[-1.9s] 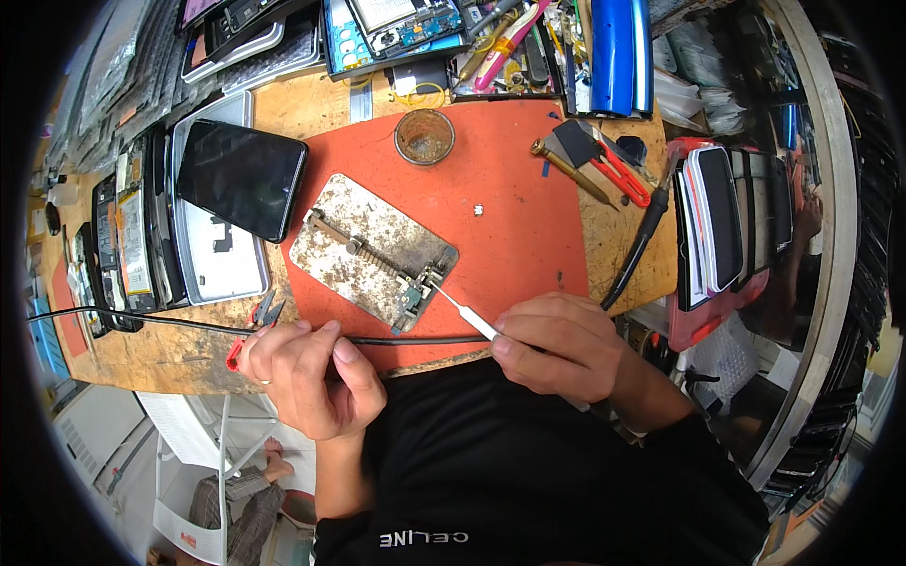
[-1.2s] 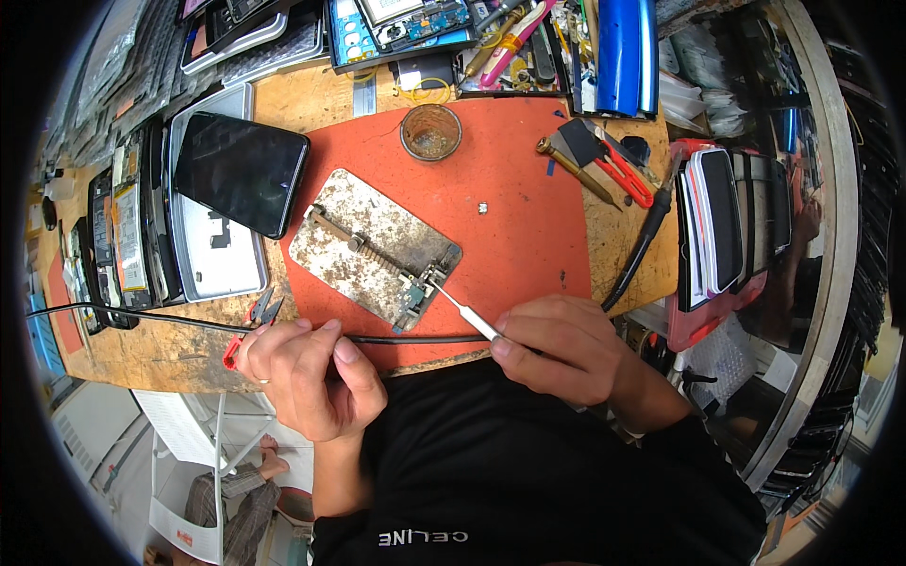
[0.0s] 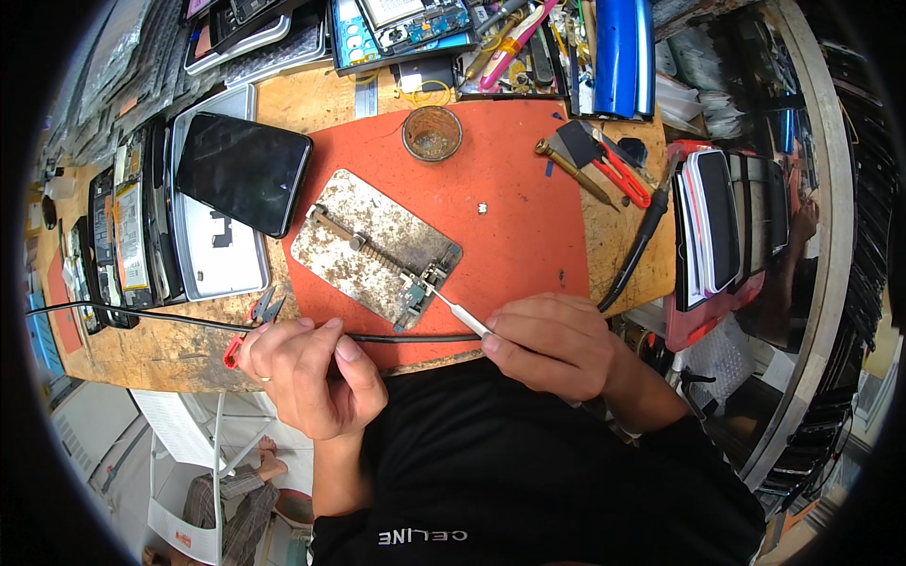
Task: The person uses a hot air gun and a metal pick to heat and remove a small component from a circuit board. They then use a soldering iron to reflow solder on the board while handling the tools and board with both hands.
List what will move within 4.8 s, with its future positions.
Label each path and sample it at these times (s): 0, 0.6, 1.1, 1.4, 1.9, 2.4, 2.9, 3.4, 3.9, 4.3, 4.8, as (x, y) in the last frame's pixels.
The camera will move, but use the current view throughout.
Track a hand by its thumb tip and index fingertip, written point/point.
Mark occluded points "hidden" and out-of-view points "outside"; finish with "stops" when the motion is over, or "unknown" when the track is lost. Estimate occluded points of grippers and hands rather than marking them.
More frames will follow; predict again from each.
metal tweezers: (487, 335) (492, 334) (514, 324) (538, 285) (542, 260) (545, 248) (543, 238) (543, 239) (543, 243) (555, 249) outside
left hand: (341, 336)/(331, 322) (346, 334)/(337, 319) (345, 328)/(337, 315) (344, 323)/(337, 312) (340, 318)/(335, 306) stops
right hand: (494, 349)/(495, 344) (498, 345)/(496, 345) (509, 334)/(512, 335) (527, 286)/(531, 288) (520, 235)/(528, 224) (515, 224)/(525, 212) (519, 217)/(529, 201) (513, 219)/(522, 201) (522, 228)/(515, 208) (548, 237)/(534, 217) outside

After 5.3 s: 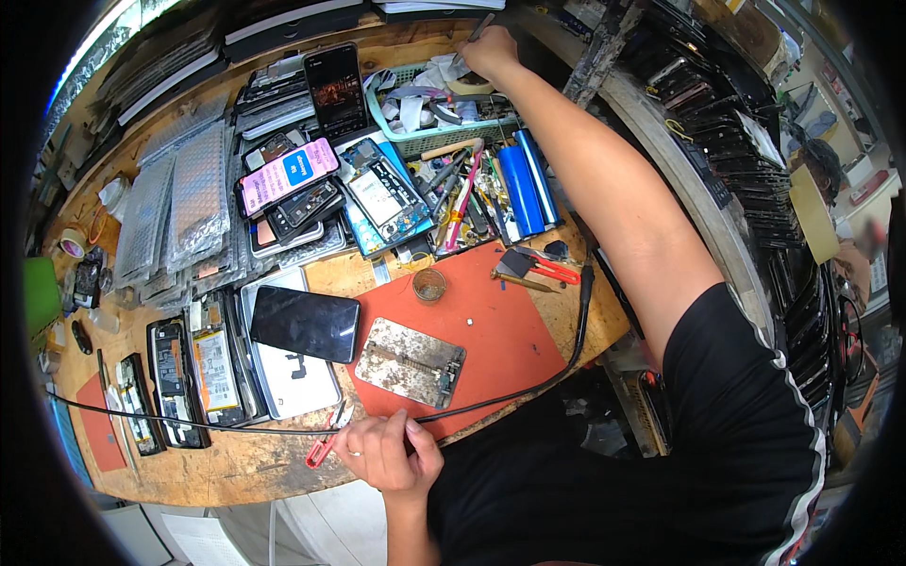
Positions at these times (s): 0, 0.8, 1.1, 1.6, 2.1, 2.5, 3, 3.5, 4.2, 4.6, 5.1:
metal tweezers: (477, 33) (477, 33) (476, 30) (599, 210) (559, 366) (486, 411) (500, 248) stops
white tissue: hidden hidden hidden (480, 286) (487, 399) (417, 468) (242, 527) hidden hidden hidden hidden
black-handled soldering iron: (586, 276) (586, 276) (586, 276) (586, 276) (586, 276) (586, 276) (584, 270) (581, 264) (643, 304) (557, 329) (546, 327)
left hand: (406, 420)/(398, 413) (404, 419)/(399, 413) (406, 421)/(399, 414) (407, 378)/(402, 356) (446, 413)/(452, 395) (389, 479)/(376, 473) (248, 540)/(243, 534) (226, 398)/(222, 395) (216, 542)/(217, 533) (191, 516)/(176, 508) (185, 493)/(172, 485)
right hand: (453, 47)/(469, 47) (453, 43)/(466, 47) (452, 42)/(465, 45) (594, 168)/(573, 194) (517, 381)/(504, 390) (461, 420)/(442, 435) (525, 241)/(505, 223) (591, 289)/(574, 279) (624, 336)/(633, 310) (556, 349)/(561, 332) (539, 357)/(550, 337)

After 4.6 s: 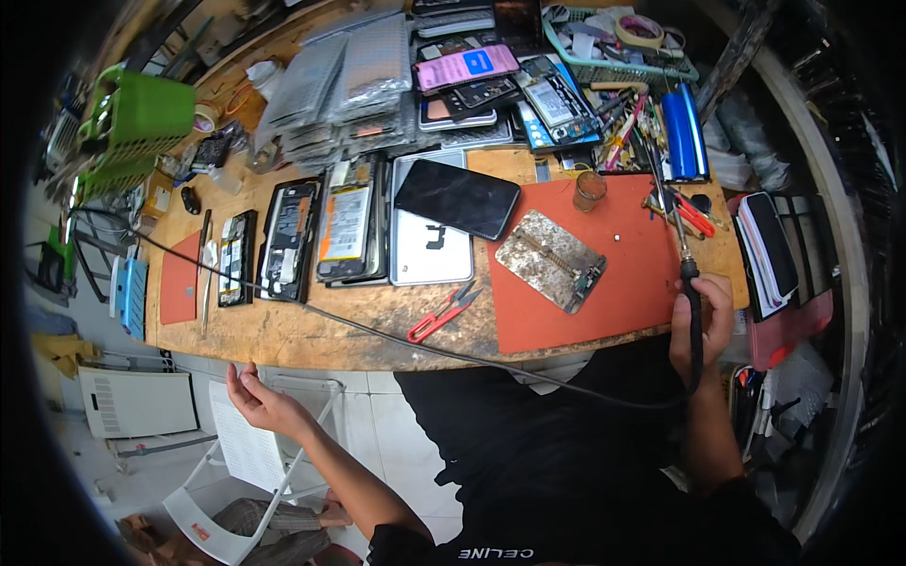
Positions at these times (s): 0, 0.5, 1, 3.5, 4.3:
black-handled soldering iron: (689, 275) (677, 273) (662, 285) hidden hidden
left hand: (244, 378)/(232, 367) (250, 354)/(239, 343) (259, 333)/(260, 325) (77, 192)/(79, 193) (76, 264)/(70, 257)
right hand: (682, 297)/(692, 278) (664, 302)/(681, 282) (646, 308)/(651, 292) unknown

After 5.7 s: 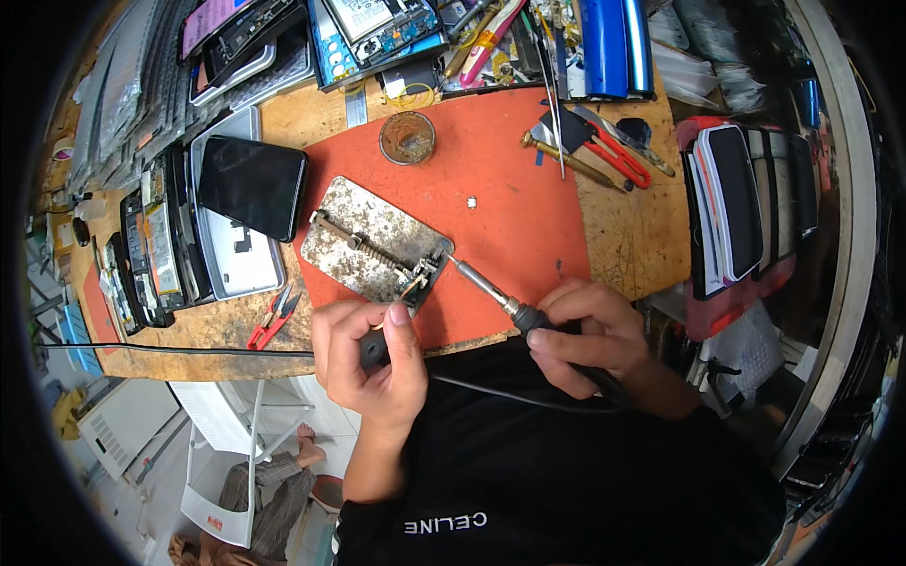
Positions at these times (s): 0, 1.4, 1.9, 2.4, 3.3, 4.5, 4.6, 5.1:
black-handled soldering iron: (529, 320) (505, 343) (503, 328) (503, 324) (503, 319) (513, 330) (516, 327) (504, 324)
dark spool of copper solder wick: (374, 348) (388, 335) (390, 325) (396, 323) (390, 323) (403, 332) (403, 333) (392, 325)
left hand: (395, 301)/(385, 311) (407, 289)/(396, 294) (410, 277)/(399, 284) (416, 281)/(405, 287) (412, 283)/(402, 287) (419, 292)/(410, 297) (418, 293)/(408, 297) (411, 285)/(401, 291)
right hand: (535, 349)/(527, 341) (517, 373)/(493, 367) (519, 360)/(494, 353) (521, 356)/(497, 351) (522, 354)/(499, 347) (528, 362)/(502, 355) (530, 361)/(505, 353) (520, 363)/(496, 352)

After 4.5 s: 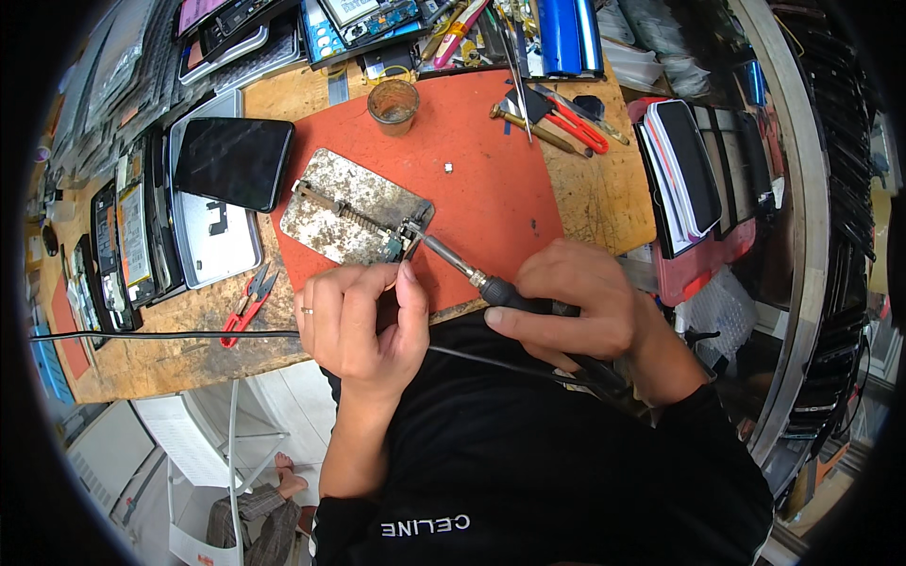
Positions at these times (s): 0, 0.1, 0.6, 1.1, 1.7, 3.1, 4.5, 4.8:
right hand: (515, 327)/(491, 313) (517, 326)/(493, 310) (507, 329)/(484, 311) (506, 325)/(486, 312) (499, 325)/(482, 311) (498, 331)/(482, 320) stops

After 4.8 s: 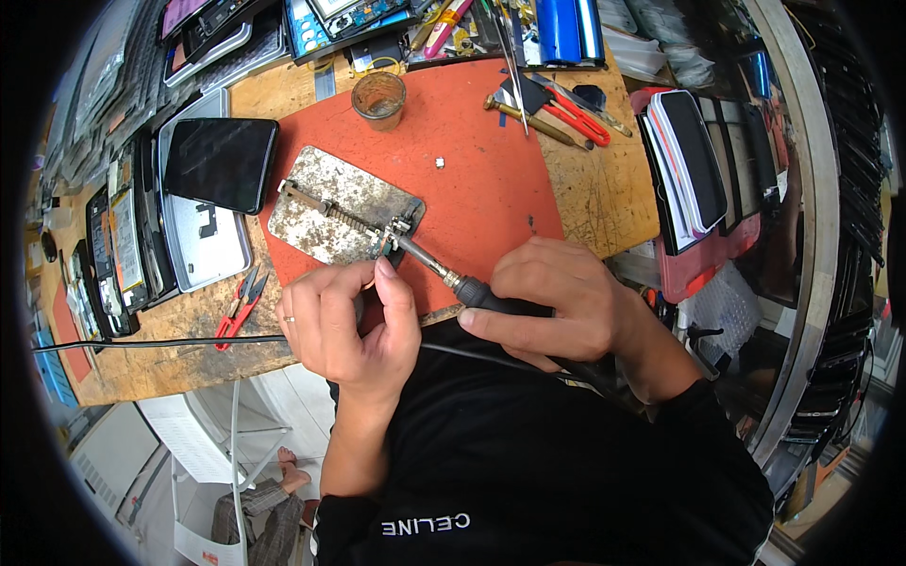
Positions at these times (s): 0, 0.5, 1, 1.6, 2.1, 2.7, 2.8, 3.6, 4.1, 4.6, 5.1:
dark spool of copper solder wick: (361, 307) (360, 311) (354, 312) (356, 311) (359, 311) (359, 311) (359, 310) (310, 334) (266, 349) stops
left hand: (382, 261)/(372, 266) (375, 265)/(366, 275) (374, 266)/(365, 276) (372, 263)/(365, 275) (373, 266)/(365, 274) (377, 265)/(368, 274) (375, 265)/(367, 273) (319, 280)/(313, 293) (260, 303)/(259, 310) stops
right hand: (488, 329)/(478, 319) (492, 335)/(476, 325) (495, 334)/(478, 321) (494, 334)/(470, 327) (495, 341)/(468, 327) (492, 338)/(466, 326) (490, 336)/(463, 325) (502, 330)/(481, 322) stops

